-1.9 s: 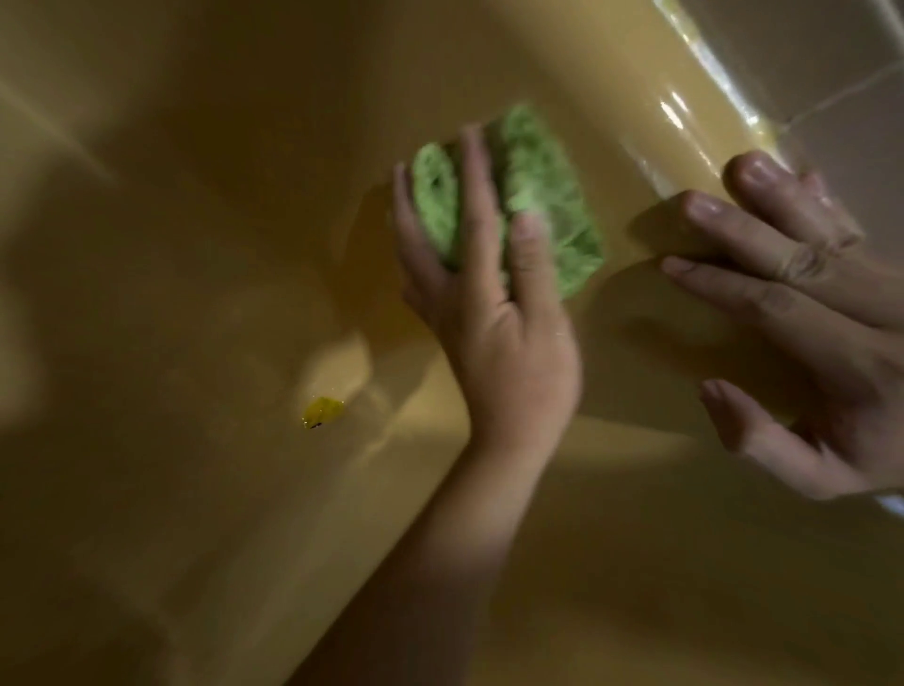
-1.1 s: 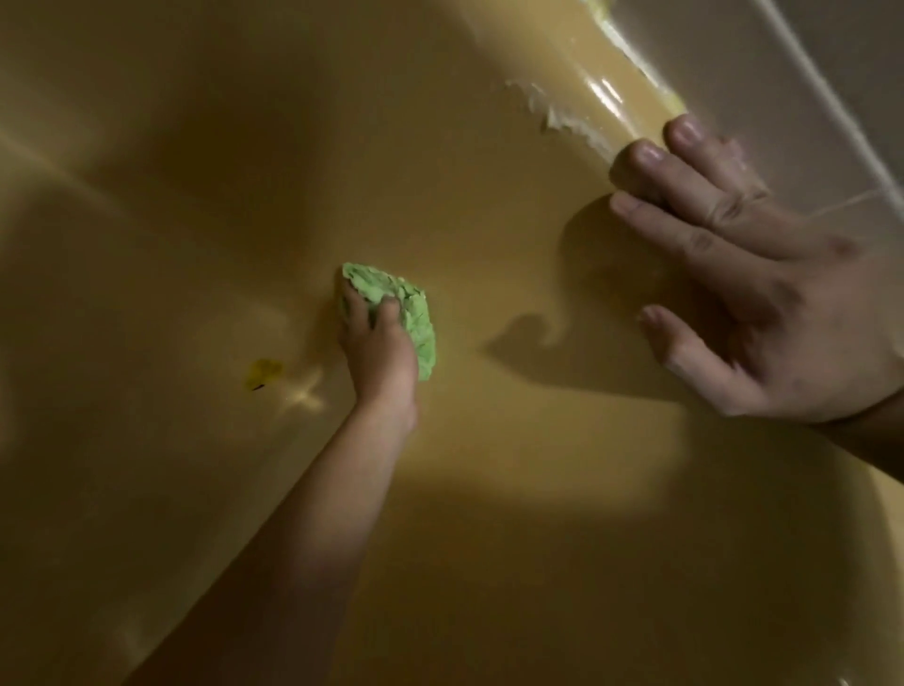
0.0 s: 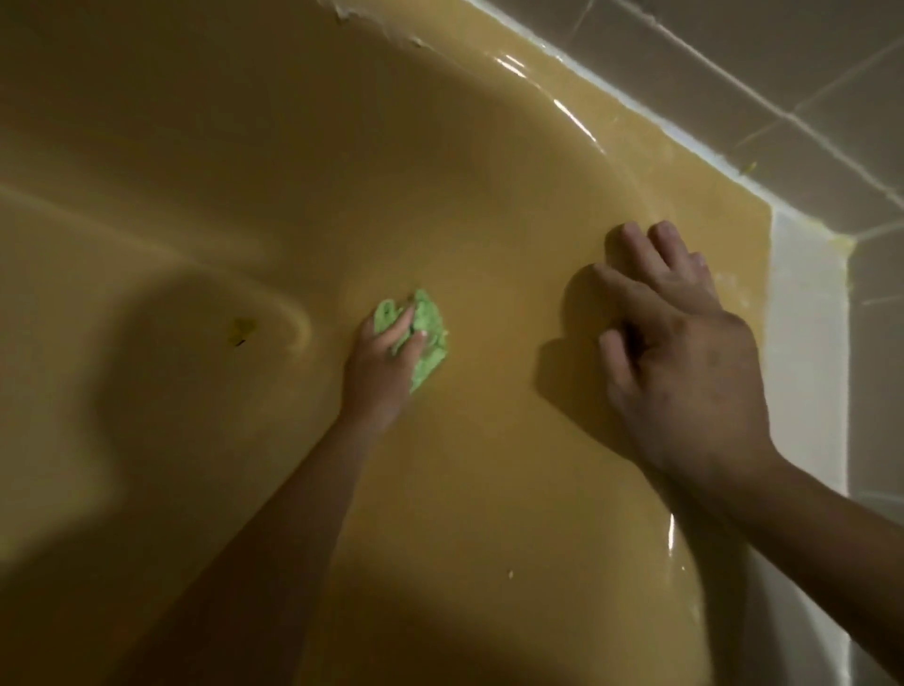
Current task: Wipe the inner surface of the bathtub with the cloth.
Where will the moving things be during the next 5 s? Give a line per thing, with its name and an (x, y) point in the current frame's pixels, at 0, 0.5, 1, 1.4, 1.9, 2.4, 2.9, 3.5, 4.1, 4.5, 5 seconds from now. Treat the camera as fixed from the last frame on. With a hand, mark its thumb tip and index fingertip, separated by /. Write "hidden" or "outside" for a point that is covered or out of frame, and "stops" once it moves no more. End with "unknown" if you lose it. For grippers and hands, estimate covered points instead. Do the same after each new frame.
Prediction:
green cloth: (415, 337) (444, 428) (481, 579) (359, 553) (286, 621) outside (218, 572) (275, 347) (268, 334) (230, 397) (169, 490)
left hand: (422, 332)/(415, 305) (460, 423)/(461, 386) (492, 589)/(508, 526) (372, 555)/(375, 500) (305, 635)/(315, 567) outside/(329, 684) (153, 447)/(154, 390) (48, 398)/(66, 356) (28, 389)/(52, 344) (24, 382)/(48, 336) (21, 380)/(48, 335)
right hand: (606, 328)/(593, 274) (564, 374)/(547, 357) (529, 419)/(529, 377) (441, 615)/(438, 522) outside outside (114, 601)/(180, 518) (233, 345)/(258, 325) (235, 336)/(262, 317) (194, 404)/(226, 374) (130, 530)/(162, 449)

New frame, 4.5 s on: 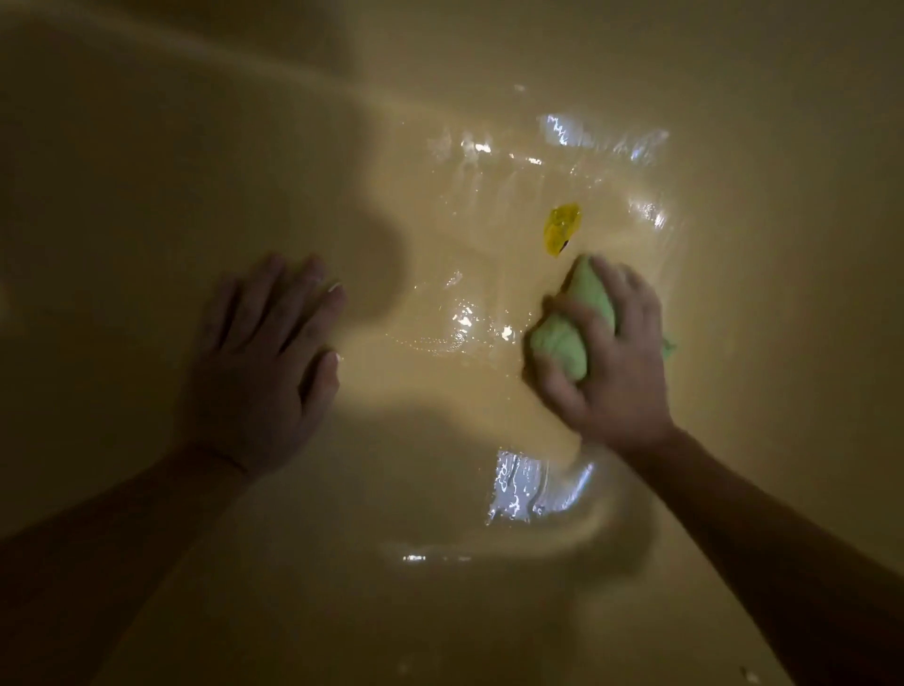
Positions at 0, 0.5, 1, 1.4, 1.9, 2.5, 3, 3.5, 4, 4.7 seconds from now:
green cloth: (582, 325) (551, 455) (527, 284) (561, 262) (475, 434) (535, 460) (434, 254) (451, 140) (377, 254) (341, 139)
left hand: (326, 348)/(328, 281) (322, 345)/(324, 279) (320, 340)/(321, 273) (312, 334)/(311, 269) (255, 311)/(251, 245) (211, 318)/(207, 254) (176, 306)/(160, 235) (146, 286)/(129, 210) (78, 292)/(88, 232) (68, 306)/(79, 235)
right hand: (538, 343)/(554, 294) (513, 503)/(525, 408) (492, 333)/(510, 245) (516, 299)/(539, 221) (460, 484)/(443, 417) (495, 492)/(520, 427) (403, 291)/(421, 214) (406, 175)/(444, 101) (352, 295)/(351, 222) (289, 176)/(334, 95)

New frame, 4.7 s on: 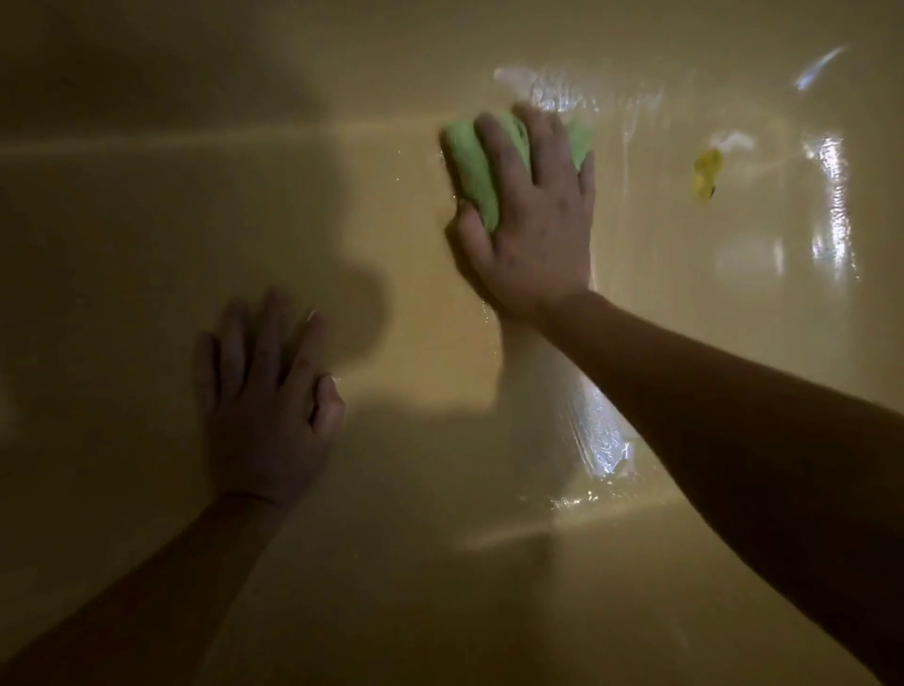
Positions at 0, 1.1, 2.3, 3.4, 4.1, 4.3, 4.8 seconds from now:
green cloth: (508, 163) (442, 329) (341, 356) (260, 482) (223, 478) (177, 204) (84, 273)
left hand: (317, 377)/(306, 316) (295, 410)/(296, 337) (151, 356)/(140, 277) (39, 402)/outside outside outside outside
right hand: (468, 210)/(492, 126) (403, 369)/(414, 297) (322, 400)/(309, 328) (254, 537)/(219, 470) (236, 525)/(180, 492) (144, 251)/(148, 165) (69, 322)/(57, 249)

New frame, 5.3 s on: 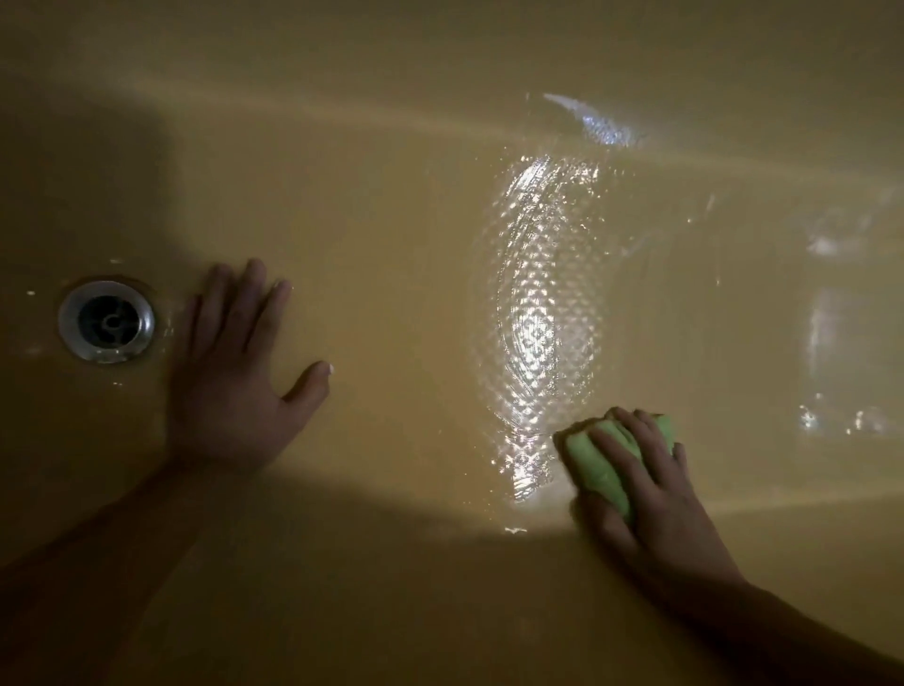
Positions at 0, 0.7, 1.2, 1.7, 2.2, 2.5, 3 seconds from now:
green cloth: (614, 457) (485, 393) (457, 338) (449, 152) (390, 175) (322, 469) (258, 293)
left hand: (319, 358)/(275, 283) (303, 347)/(264, 279) (306, 349)/(266, 274) (307, 338)/(272, 261) (188, 348)/(155, 284) (170, 343)/(114, 269) (140, 318)/(110, 259)
right hand: (592, 500)/(592, 431) (466, 445)/(453, 378) (443, 386)/(435, 317) (402, 198)/(424, 121) (359, 220)/(374, 145) (317, 518)/(285, 444) (227, 348)/(227, 262)

